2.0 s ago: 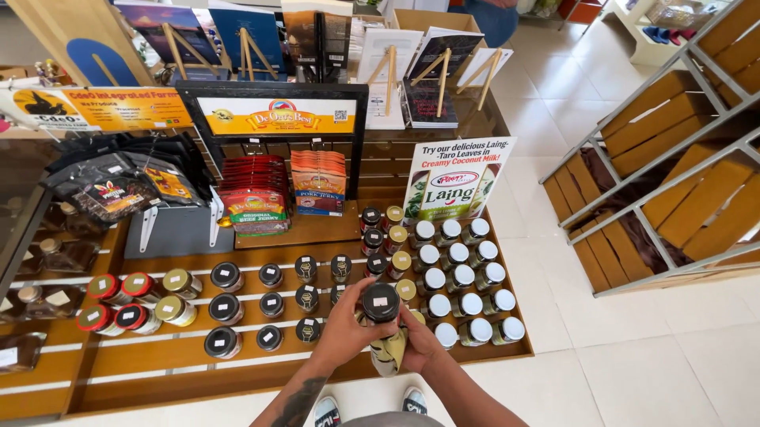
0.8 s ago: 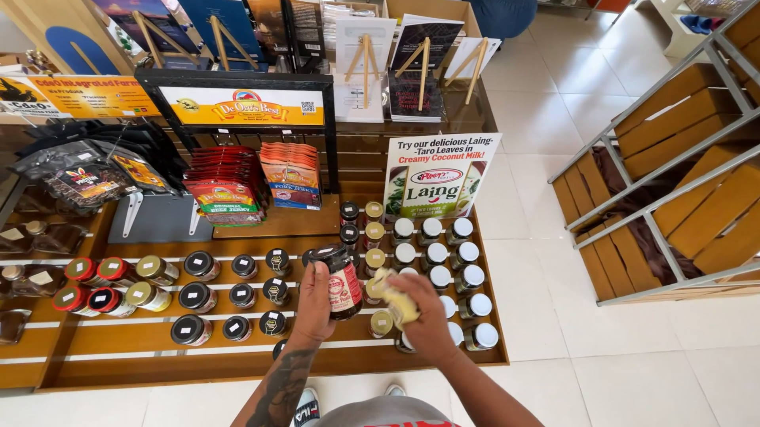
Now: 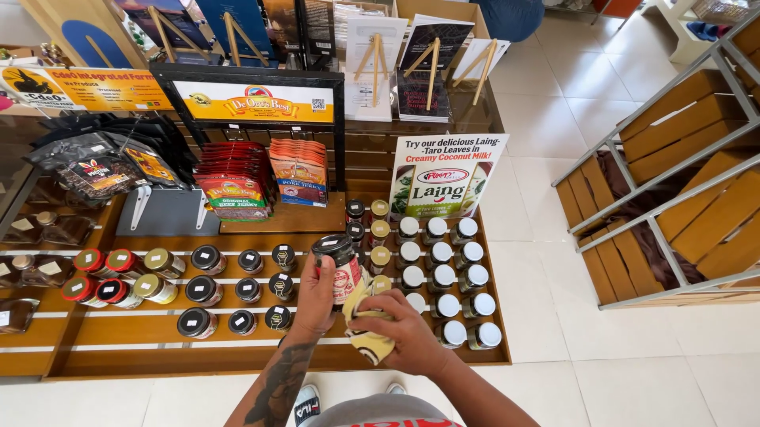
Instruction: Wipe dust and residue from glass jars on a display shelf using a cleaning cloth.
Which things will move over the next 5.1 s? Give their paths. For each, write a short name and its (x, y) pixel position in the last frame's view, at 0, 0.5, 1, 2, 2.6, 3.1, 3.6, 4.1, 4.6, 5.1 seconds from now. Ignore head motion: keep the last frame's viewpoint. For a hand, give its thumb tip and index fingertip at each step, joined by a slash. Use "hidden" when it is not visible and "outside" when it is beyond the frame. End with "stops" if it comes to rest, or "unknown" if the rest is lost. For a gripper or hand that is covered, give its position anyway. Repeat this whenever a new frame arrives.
yellow cleaning cloth: (368, 323) (374, 324) (381, 330) (403, 307) (400, 310) (374, 318) (368, 335) (396, 337) (379, 319) (354, 299)
black-lidded glass jar with red label: (340, 268) (354, 269) (352, 275) (337, 288) (358, 297) (362, 317) (360, 327) stops
left hand: (325, 258)/(337, 247) (357, 273)/(350, 247) (364, 281)/(359, 253) (350, 298)/(346, 265) (369, 323)/(364, 274) (354, 327)/(347, 294) (350, 366)/(350, 344) (357, 365)/(354, 342) (356, 353)/(348, 331) (351, 325)/(348, 308)
right hand: (367, 347)/(353, 326) (391, 284)/(371, 281) (378, 299)/(370, 296) (400, 301)/(396, 287) (361, 323)/(352, 269) (366, 331)/(366, 295) (367, 348)/(365, 313) (362, 350)/(361, 317) (380, 321)/(369, 306) (352, 309)/(357, 279)

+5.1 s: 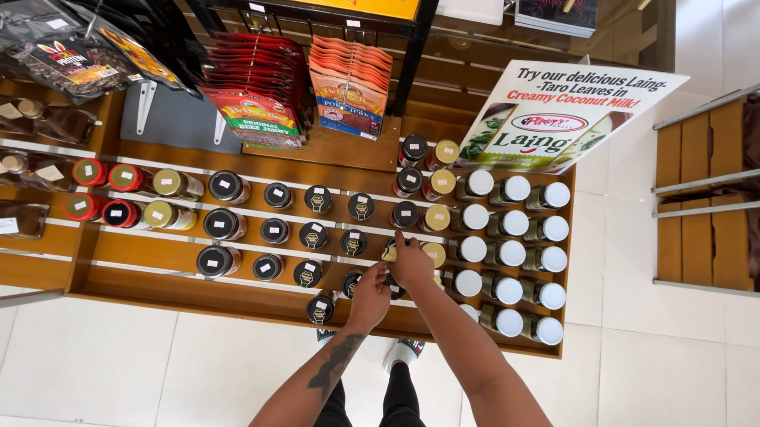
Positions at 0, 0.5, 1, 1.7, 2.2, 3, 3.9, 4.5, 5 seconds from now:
yellow cleaning cloth: (393, 254) (403, 256) (451, 321) (478, 299) (470, 348) (428, 338) (446, 339) (454, 358) (484, 330)
black-lidded glass jar with red label: (393, 248) (397, 249) (423, 299) (427, 316) (422, 333) (406, 309) (412, 309) (401, 309) (424, 296)
left hand: (386, 287)/(384, 263) (376, 272)/(372, 245) (435, 325)/(430, 261) (440, 357)/(437, 293) (433, 331)/(433, 290) (434, 354)/(423, 265) (433, 347)/(416, 285) (411, 338)/(397, 274) (438, 319)/(419, 270)
right hand: (388, 265)/(399, 229) (400, 270)/(405, 233) (429, 334)/(429, 274) (499, 316)/(487, 279) (467, 352)/(477, 319) (463, 307)/(445, 289) (474, 310)/(444, 288) (459, 324)/(434, 318) (438, 331)/(445, 267)

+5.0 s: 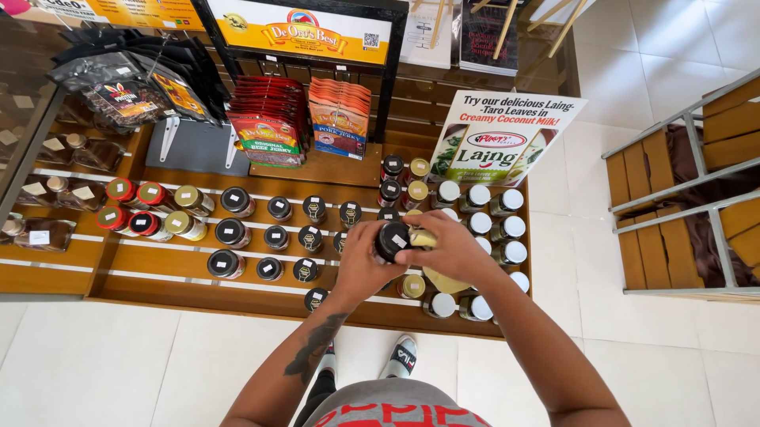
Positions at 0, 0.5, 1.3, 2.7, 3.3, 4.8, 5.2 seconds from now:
yellow cleaning cloth: (436, 261) (409, 232) (389, 245) (421, 259) (428, 291) (393, 231) (409, 233)
left hand: (404, 264)/(386, 224) (401, 264)/(388, 220) (362, 313)/(374, 281) (365, 288)/(368, 260) (375, 265)/(368, 244) (363, 251)/(358, 234) (392, 251)/(381, 208)
right hand: (400, 260)/(405, 219) (398, 257)/(402, 219) (385, 262)/(384, 230) (418, 246)/(427, 227) (432, 278)/(445, 265) (384, 233)/(399, 207) (391, 240)/(402, 205)

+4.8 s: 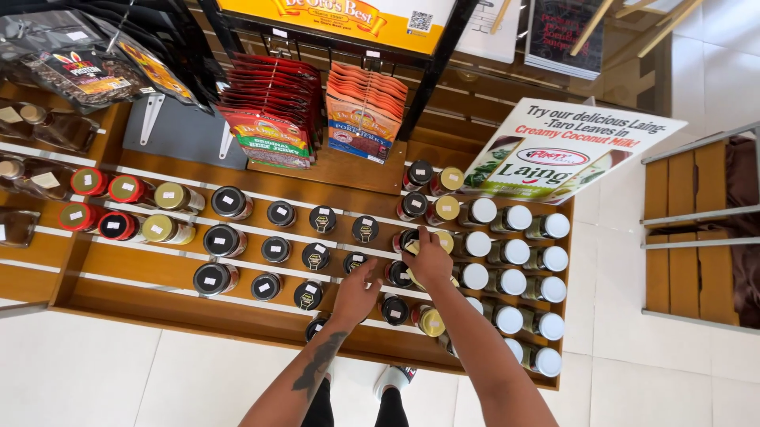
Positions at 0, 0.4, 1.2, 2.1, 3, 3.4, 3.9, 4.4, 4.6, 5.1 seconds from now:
yellow cleaning cloth: (414, 255) (441, 282) (436, 347) (456, 358) (433, 385) (439, 342) (420, 382) (473, 357) (488, 388) (465, 322)
black-lidded glass jar with red label: (406, 242) (418, 269) (409, 325) (399, 314) (389, 306) (399, 323) (394, 317) (412, 326) (422, 335) (430, 314)
left hand: (380, 281)/(375, 258) (418, 297)/(410, 248) (427, 356)/(421, 306) (404, 325)/(405, 287) (405, 329)/(397, 280) (362, 283)/(413, 271) (372, 310)/(399, 285) (426, 372)/(431, 310) (433, 379)/(432, 302) (436, 350)/(425, 263)
right hand: (404, 257)/(423, 226) (419, 288)/(435, 245) (421, 352)/(419, 319) (455, 347)/(462, 323) (437, 333)/(414, 339) (433, 368)/(437, 330) (426, 398)/(418, 386) (472, 344)/(452, 318) (466, 366)/(459, 306) (447, 350)/(439, 290)

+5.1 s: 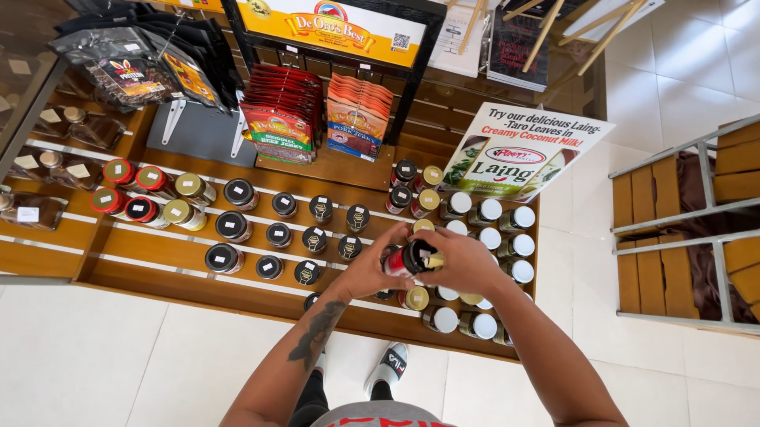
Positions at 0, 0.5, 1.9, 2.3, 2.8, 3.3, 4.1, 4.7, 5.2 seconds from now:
yellow cleaning cloth: (435, 261) (416, 229) (398, 234) (395, 266) (430, 298) (432, 283) (423, 195) (430, 182) (443, 183)
black-lidded glass jar with red label: (406, 259) (400, 227) (390, 225) (394, 220) (394, 220) (394, 220) (394, 220) (394, 220) hidden
black-lidded glass jar with red label: (398, 199) (398, 199) (398, 199) (398, 199) (398, 199) (398, 199) (398, 199) (406, 190) (420, 204)
left hand: (412, 289)/(403, 222) (383, 266)/(378, 243) (378, 269)/(373, 250) (373, 243)/(378, 242) (425, 286)/(430, 284) (425, 277)/(425, 279) (391, 227)/(390, 224) (381, 219)/(379, 216) (415, 236)/(404, 187)
right hand: (420, 284)/(413, 238) (406, 244)/(408, 207) (394, 243)/(396, 210) (399, 249)/(399, 249) (435, 276)/(431, 273) (429, 295)/(439, 262) (423, 199)/(413, 190) (401, 205)/(418, 181) (418, 219)/(438, 189)

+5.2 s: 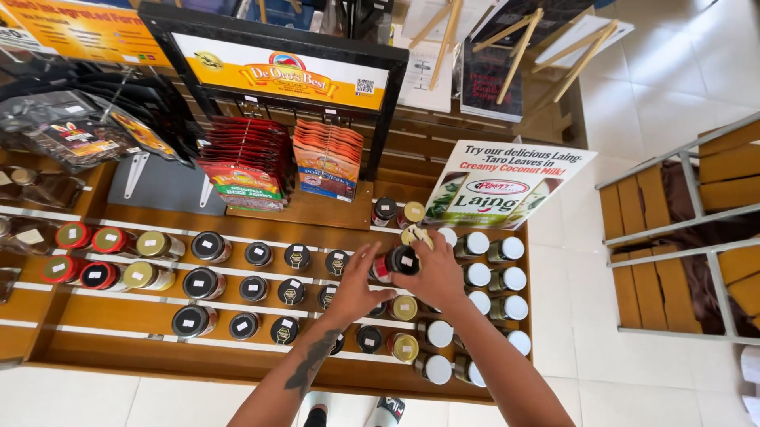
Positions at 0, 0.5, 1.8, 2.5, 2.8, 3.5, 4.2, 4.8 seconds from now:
yellow cleaning cloth: (419, 237) (448, 304) (424, 338) (416, 352) (460, 312) (470, 326) (437, 288) (396, 225)
black-lidded glass jar with red label: (395, 263) (397, 317) (386, 332) (383, 309) (388, 324) (392, 296) (396, 259) (380, 234)
left hand: (394, 295)/(378, 243) (408, 342)/(395, 293) (367, 312)/(396, 301) (400, 340)/(391, 290) (402, 359)/(395, 298) (399, 328)/(395, 267) (377, 291)/(366, 249) (372, 288)/(364, 257)
right hand: (396, 278)/(415, 243) (435, 318)/(439, 281) (445, 355)/(430, 326) (440, 370)/(417, 350) (479, 324)/(454, 295) (426, 316)/(421, 273) (407, 279)/(401, 234) (385, 251)/(385, 217)

